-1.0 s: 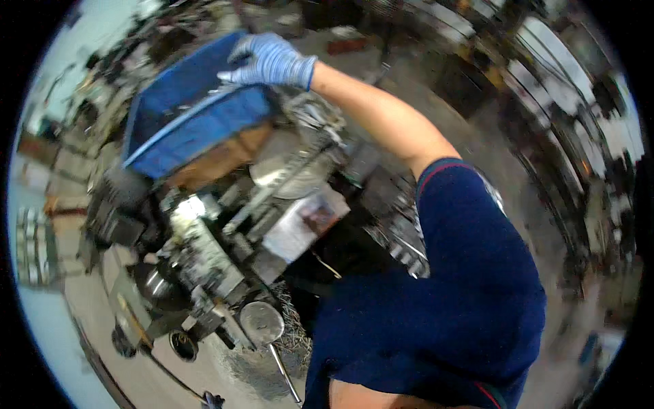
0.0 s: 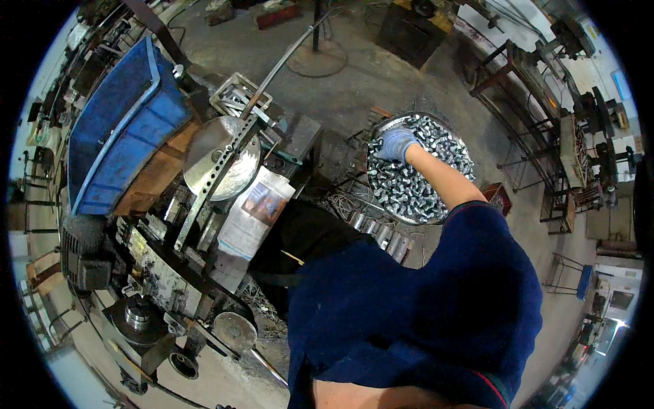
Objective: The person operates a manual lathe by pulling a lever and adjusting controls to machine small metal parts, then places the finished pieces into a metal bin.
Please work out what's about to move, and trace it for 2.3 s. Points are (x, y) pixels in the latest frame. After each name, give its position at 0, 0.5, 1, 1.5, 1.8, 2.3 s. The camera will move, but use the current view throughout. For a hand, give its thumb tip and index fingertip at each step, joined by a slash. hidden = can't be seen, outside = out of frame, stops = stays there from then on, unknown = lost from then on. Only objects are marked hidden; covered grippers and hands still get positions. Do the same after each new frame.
long black metal lever: (169, 392) (187, 395) (196, 398) (205, 399) (216, 403) outside
small metal workpiece: (376, 146) (384, 82) (130, 327) (136, 320) (140, 316) (144, 311)
left hand: (216, 396)/(218, 398) (219, 404)/(224, 406) (240, 407)/(240, 406) (241, 406)/(243, 406) (239, 406)/(242, 408) outside
right hand: (377, 153)/(389, 144) (404, 74)/(381, 72) (154, 336)/(136, 317) (160, 319)/(147, 297) (146, 330)/(140, 309) (136, 327)/(138, 305)

